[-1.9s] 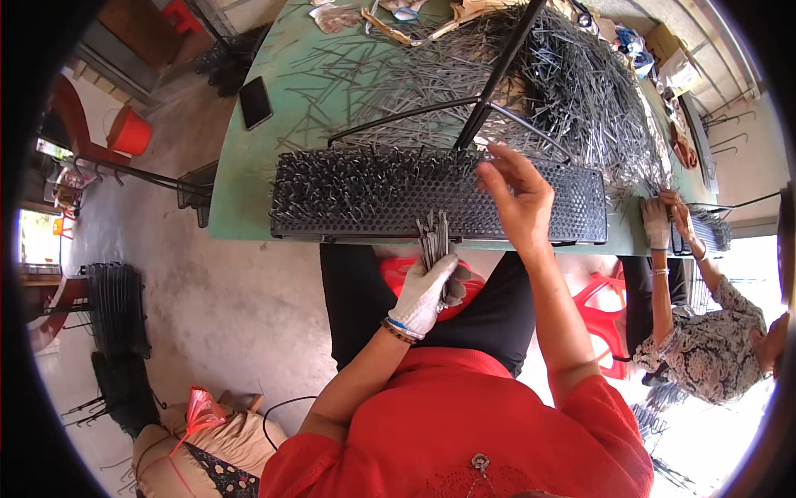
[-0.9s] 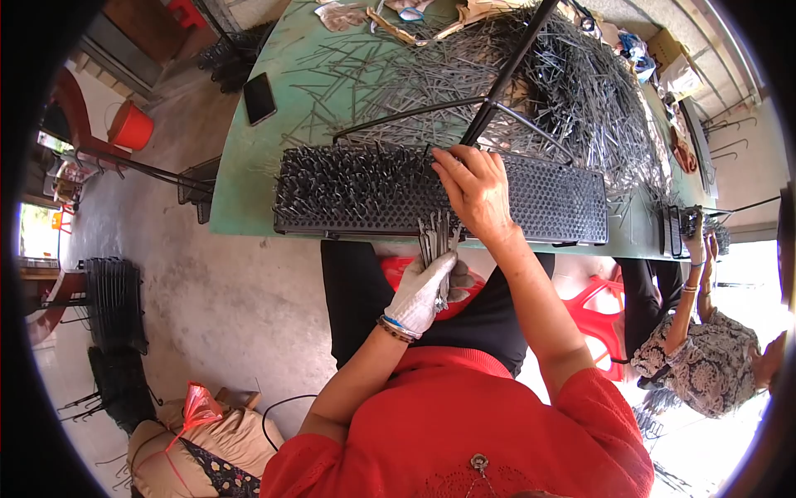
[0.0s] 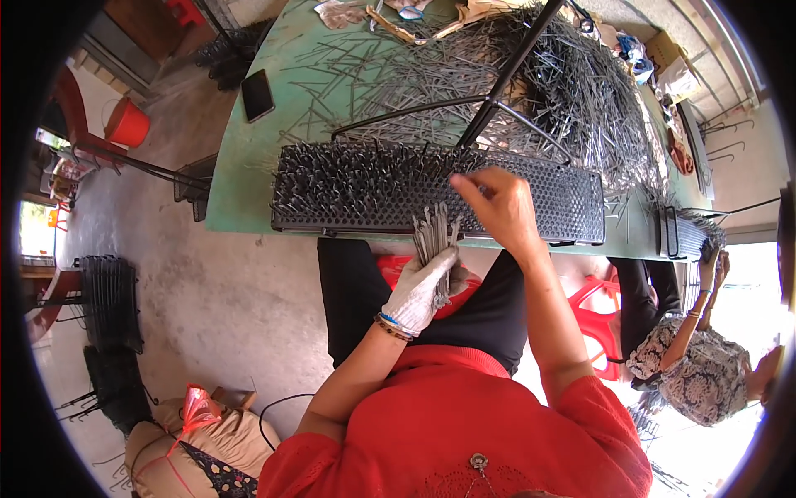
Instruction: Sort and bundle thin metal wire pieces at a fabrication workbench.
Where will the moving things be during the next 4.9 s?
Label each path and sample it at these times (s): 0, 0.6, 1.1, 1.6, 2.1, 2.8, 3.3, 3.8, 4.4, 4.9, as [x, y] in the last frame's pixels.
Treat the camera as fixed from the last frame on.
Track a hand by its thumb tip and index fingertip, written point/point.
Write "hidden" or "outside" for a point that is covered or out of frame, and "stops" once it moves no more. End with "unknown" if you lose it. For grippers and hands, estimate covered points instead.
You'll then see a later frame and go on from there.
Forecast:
right hand: [460, 183]/[470, 181] [478, 153]/[481, 150] [478, 145]/[478, 142] [484, 148]/[482, 147] [478, 155]/[478, 152] [467, 164]/[469, 154] [454, 155]/[453, 145] [453, 160]/[452, 148] [454, 168]/[452, 154] [450, 175]/[448, 162]

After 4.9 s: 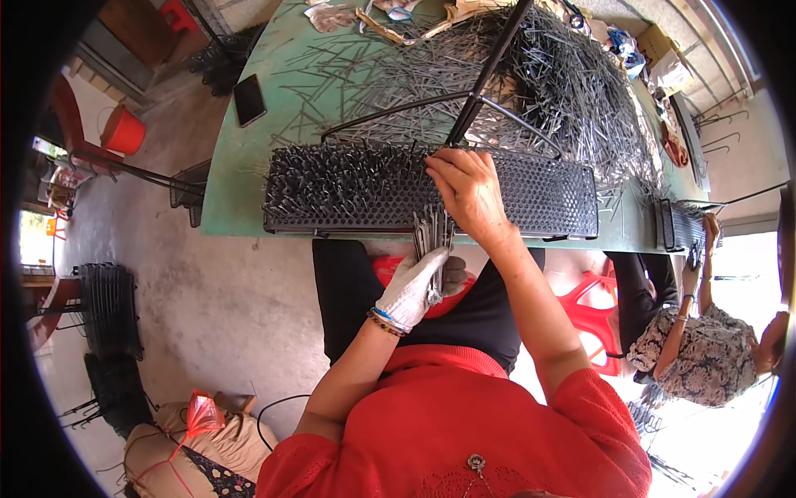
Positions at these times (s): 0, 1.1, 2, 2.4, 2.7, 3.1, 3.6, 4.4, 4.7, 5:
single thin metal wire piece: hidden hidden hidden hidden [447, 226] [453, 233] [461, 167] hidden hidden hidden
right hand: [436, 174]/[433, 161] [459, 169]/[455, 157] [435, 163]/[435, 153] [437, 172]/[437, 164] [445, 208]/[449, 203] [461, 204]/[460, 205] [473, 152]/[477, 145] [464, 158]/[467, 150] stops

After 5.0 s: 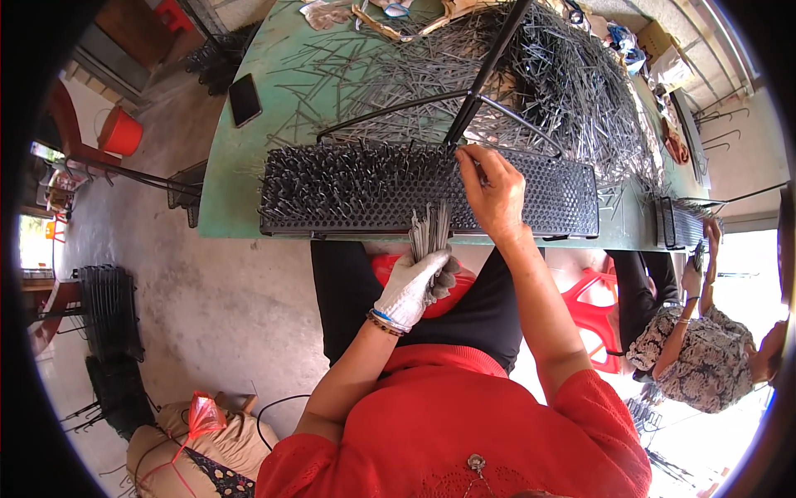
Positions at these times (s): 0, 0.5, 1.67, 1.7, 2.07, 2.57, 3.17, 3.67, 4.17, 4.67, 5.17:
single thin metal wire piece: hidden hidden hidden hidden hidden [436, 218] [437, 171] hidden hidden hidden hidden
right hand: [462, 157]/[465, 148] [451, 174]/[453, 163] [424, 158]/[428, 146] [423, 160]/[426, 147] [412, 176]/[410, 165] [438, 199]/[443, 197] [455, 143]/[456, 139] [428, 169]/[431, 160] [426, 169]/[428, 161] [427, 171]/[426, 161] [442, 196]/[442, 192]

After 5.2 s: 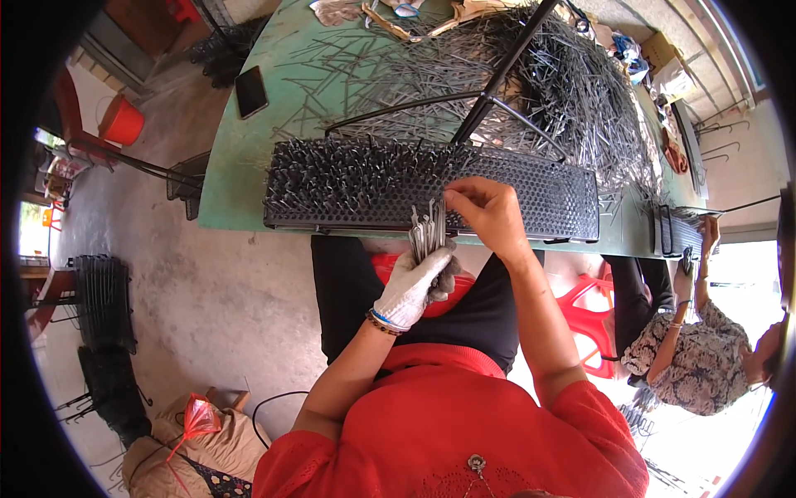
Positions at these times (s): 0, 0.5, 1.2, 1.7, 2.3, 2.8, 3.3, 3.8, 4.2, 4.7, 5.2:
single thin metal wire piece: [443, 218] [459, 171] hidden hidden hidden hidden hidden hidden hidden hidden hidden
single thin metal wire piece: hidden hidden hidden hidden hidden [438, 238] [445, 229] [422, 168] hidden hidden hidden
left hand: [443, 251]/[450, 251] [442, 248]/[452, 259] [441, 253]/[448, 258] [441, 250]/[446, 256] [435, 247]/[442, 253] [441, 250]/[444, 251] [431, 252]/[438, 251] [426, 250]/[433, 251] [430, 250]/[435, 252] [430, 249]/[436, 251] [431, 249]/[439, 258]
right hand: [449, 195]/[448, 191] [473, 152]/[477, 146] [453, 168]/[456, 160] [453, 174]/[454, 167] [446, 204]/[451, 198] [442, 219]/[446, 213] [454, 192]/[456, 172] [434, 153]/[439, 138] [422, 168]/[425, 158] [417, 177]/[418, 168] [417, 181]/[416, 173]

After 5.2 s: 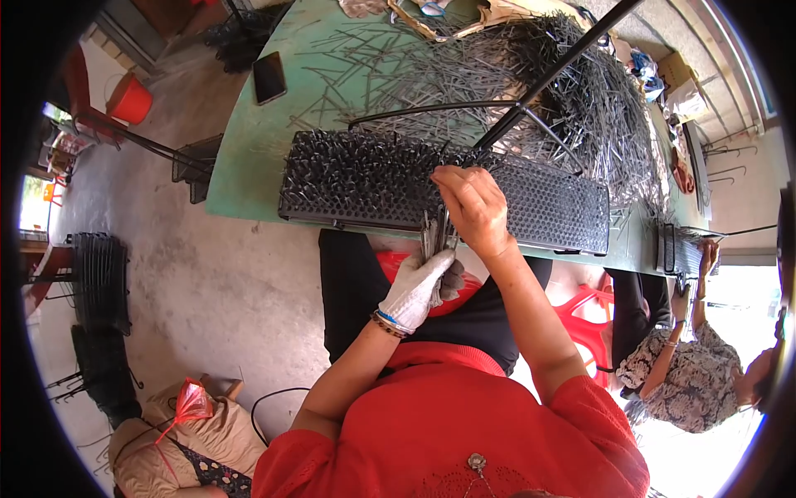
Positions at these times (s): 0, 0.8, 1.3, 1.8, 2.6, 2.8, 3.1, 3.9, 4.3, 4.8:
right hand: [441, 183]/[442, 176] [442, 180]/[440, 172] [446, 183]/[445, 175] [436, 182]/[436, 171] [439, 174]/[436, 163] [446, 170]/[443, 158] [440, 183]/[437, 169] [459, 212]/[458, 214] [481, 166]/[483, 156] [452, 168]/[453, 157]

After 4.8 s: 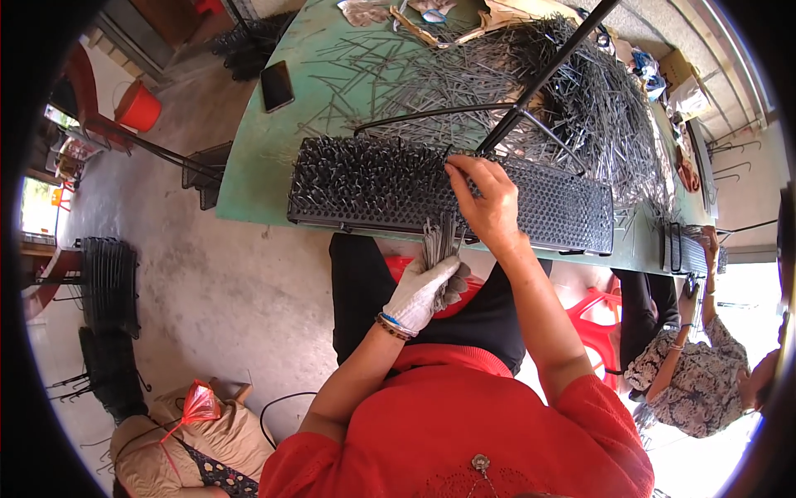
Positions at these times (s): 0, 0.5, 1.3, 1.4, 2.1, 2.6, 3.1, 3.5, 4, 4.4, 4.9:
single thin metal wire piece: hidden hidden hidden hidden hidden hidden hidden hidden hidden [461, 237] [460, 221]
right hand: [454, 171]/[454, 160] [450, 181]/[448, 170] [476, 166]/[477, 167] [479, 158]/[480, 157] [480, 162]/[481, 154] [471, 171]/[472, 164] [472, 171]/[472, 165] [464, 175]/[464, 169] [455, 179]/[458, 170] [461, 179]/[463, 168] [461, 201]/[464, 205]

